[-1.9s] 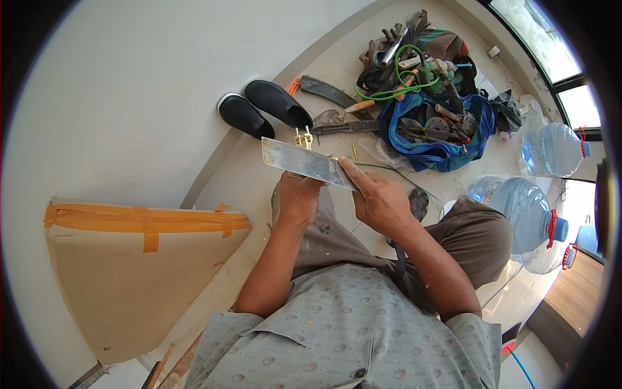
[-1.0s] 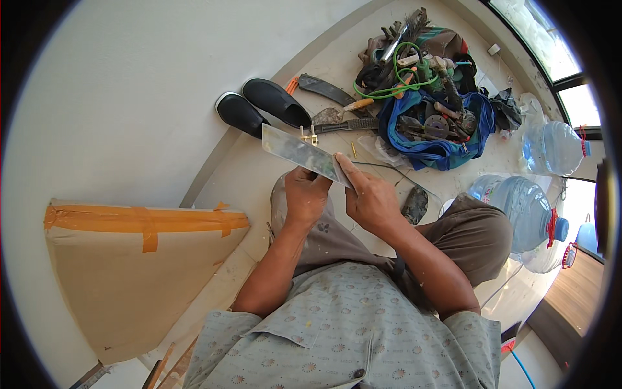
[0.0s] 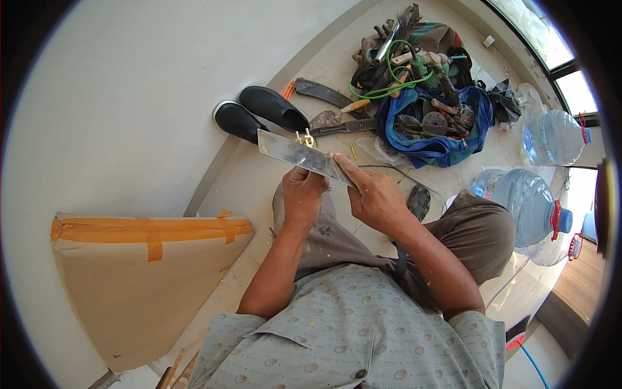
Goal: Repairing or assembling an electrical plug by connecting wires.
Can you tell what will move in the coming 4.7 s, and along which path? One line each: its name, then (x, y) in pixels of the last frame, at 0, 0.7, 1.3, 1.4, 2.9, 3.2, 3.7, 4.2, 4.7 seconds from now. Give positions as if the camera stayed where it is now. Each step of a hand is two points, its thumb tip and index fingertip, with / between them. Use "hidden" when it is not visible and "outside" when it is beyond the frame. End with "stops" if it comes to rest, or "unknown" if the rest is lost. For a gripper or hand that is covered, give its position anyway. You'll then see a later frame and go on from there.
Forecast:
cleaver with pale handle: (313, 160) (309, 169) (316, 150) (315, 152) (352, 122) (317, 162) (323, 157) stops
two-pin electrical plug with cable: (304, 140) (307, 146) (304, 152) (304, 153) (308, 145) (314, 142) (316, 141) (315, 139) (319, 141)
left hand: (321, 160)/(327, 165) (325, 174)/(330, 172) (328, 162)/(332, 165) (326, 163)/(330, 167) (326, 155)/(333, 154) (325, 158)/(331, 163) (332, 161)/(338, 170) (338, 166)/(337, 163) (339, 170)/(340, 163)
right hand: (355, 188)/(339, 151) (349, 191)/(339, 159) (347, 180)/(337, 150) (348, 182)/(337, 151) (364, 157)/(359, 135) (354, 182)/(339, 149) (356, 183)/(342, 143) (355, 185)/(342, 149) (352, 181)/(343, 152)

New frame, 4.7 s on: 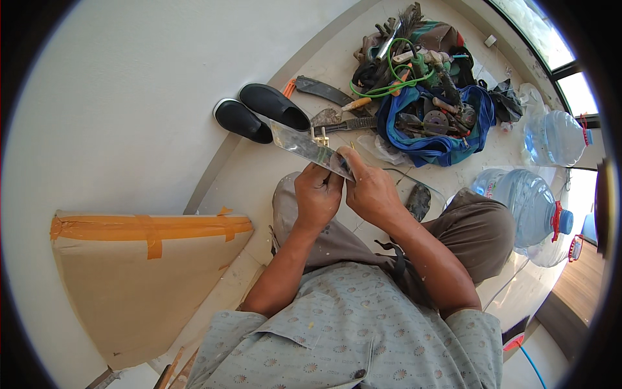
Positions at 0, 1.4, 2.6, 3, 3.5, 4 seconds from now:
cleaver with pale handle: (321, 155) (317, 152) (319, 149) (384, 95) (352, 129) (363, 117)
two-pin electrical plug with cable: (320, 139) (310, 136) hidden (327, 150) (327, 150) (330, 154)
left hand: (339, 168)/(340, 161) (340, 164)/(336, 165) (337, 158)/(338, 162) (353, 168)/(353, 163) (346, 165)/(352, 167) (350, 176)/(354, 172)
right hand: (353, 180)/(343, 151) (348, 178)/(339, 147) (349, 179)/(339, 142) (379, 131)/(375, 117) (357, 166)/(352, 138) (385, 135)/(385, 120)

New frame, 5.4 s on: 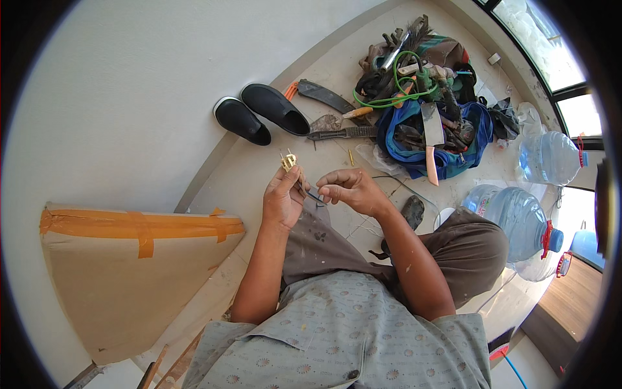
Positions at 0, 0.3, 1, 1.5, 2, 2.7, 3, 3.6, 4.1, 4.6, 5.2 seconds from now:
two-pin electrical plug with cable: (289, 161) (294, 160) (328, 164) (340, 168) (339, 166) (343, 171) (349, 178) (345, 193) (346, 192) (352, 195) (353, 187)
small yellow screwdriver: (351, 158) (356, 159) (357, 160) (361, 173) (361, 167) (361, 173) (360, 182) (353, 193) (357, 195) (361, 193) (364, 186)
left hand: (295, 169)/(296, 154) (284, 168)/(293, 153) (317, 173)/(330, 154) (328, 176)/(340, 159) (328, 172)/(340, 159) (332, 171)/(343, 165) (342, 179)/(352, 174) (333, 187)/(346, 192) (335, 186)/(347, 192) (342, 188)/(355, 193) (342, 183)/(358, 187)
right hand: (328, 188)/(326, 183) (353, 167)/(360, 164) (374, 164)/(371, 157) (374, 178)/(372, 173) (376, 172)/(374, 168) (374, 177)/(372, 175) (369, 185)/(367, 184) (364, 201)/(364, 197) (363, 198)/(367, 193) (366, 199)/(371, 193) (370, 192)/(375, 186)

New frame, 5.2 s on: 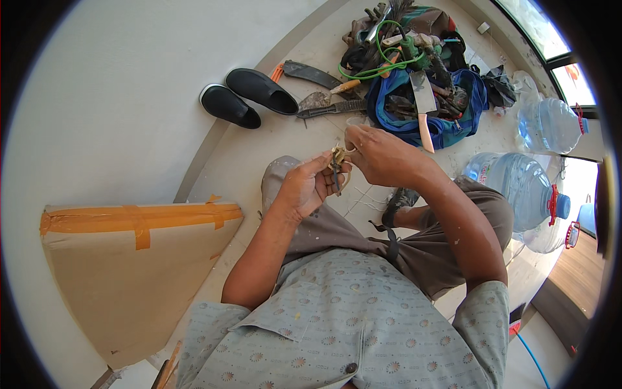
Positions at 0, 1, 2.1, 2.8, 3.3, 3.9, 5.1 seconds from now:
two-pin electrical plug with cable: (337, 156) (323, 126) (324, 115) (314, 111) (318, 111) (319, 116) (323, 125)
small yellow screwdriver: (347, 153) (364, 122) (348, 117) (350, 112) (360, 97) (359, 103) (356, 113)
left hand: (326, 152)/(343, 155) (307, 129)/(324, 125) (312, 120)/(328, 113) (305, 123)/(315, 109) (307, 120)/(315, 106) (327, 127)/(326, 111) (352, 151)/(326, 116)
right hand: (355, 159)/(360, 152) (369, 124)/(362, 116) (347, 146)/(344, 136) (347, 130)/(342, 127) (348, 124)/(346, 116) (358, 121)/(353, 121) (368, 144)/(366, 139)

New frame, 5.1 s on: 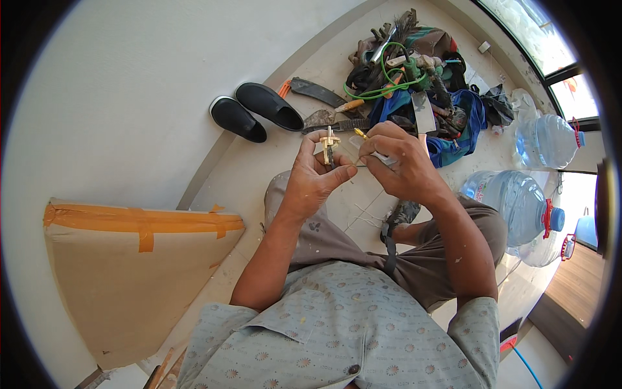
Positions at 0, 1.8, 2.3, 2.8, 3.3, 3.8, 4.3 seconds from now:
left hand: (356, 168)/(333, 135) (311, 127)/(323, 122) (319, 137)/(332, 121) (321, 137)/(336, 123) (324, 139)/(338, 126) (331, 146)/(342, 131) (333, 149)/(343, 135)
right hand: (371, 162)/(369, 158) (348, 152)/(348, 148) (351, 151)/(350, 148) (350, 149)/(351, 151) (352, 150)/(354, 155) (349, 145)/(350, 148) (350, 145)/(349, 149)

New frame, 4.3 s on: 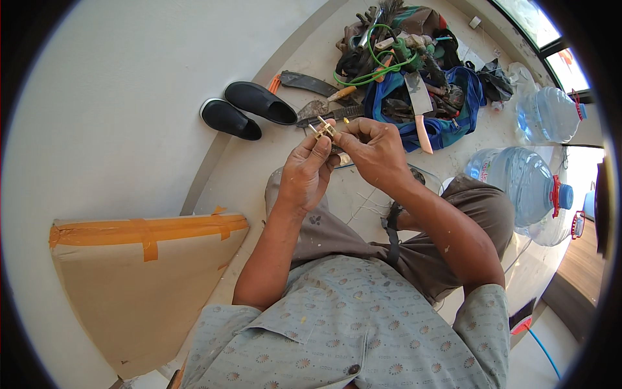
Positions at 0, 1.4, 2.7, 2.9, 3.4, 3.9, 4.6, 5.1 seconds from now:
two-pin electrical plug with cable: (324, 131) (326, 130) (325, 129) (323, 130) (326, 134) (320, 130) (313, 142) (305, 147)
left hand: (323, 140)/(332, 124) (309, 129)/(331, 122) (327, 137)/(325, 115) (329, 138)/(325, 116) (335, 143)/(330, 120) (314, 136)/(321, 117) (307, 132)/(314, 123) (320, 135)/(324, 131)
right hand: (339, 134)/(339, 139) (342, 130)/(342, 136) (338, 130)/(337, 135) (337, 130)/(335, 134) (340, 132)/(338, 140) (350, 122)/(344, 131) (334, 141)/(332, 133) (339, 144)/(334, 136)

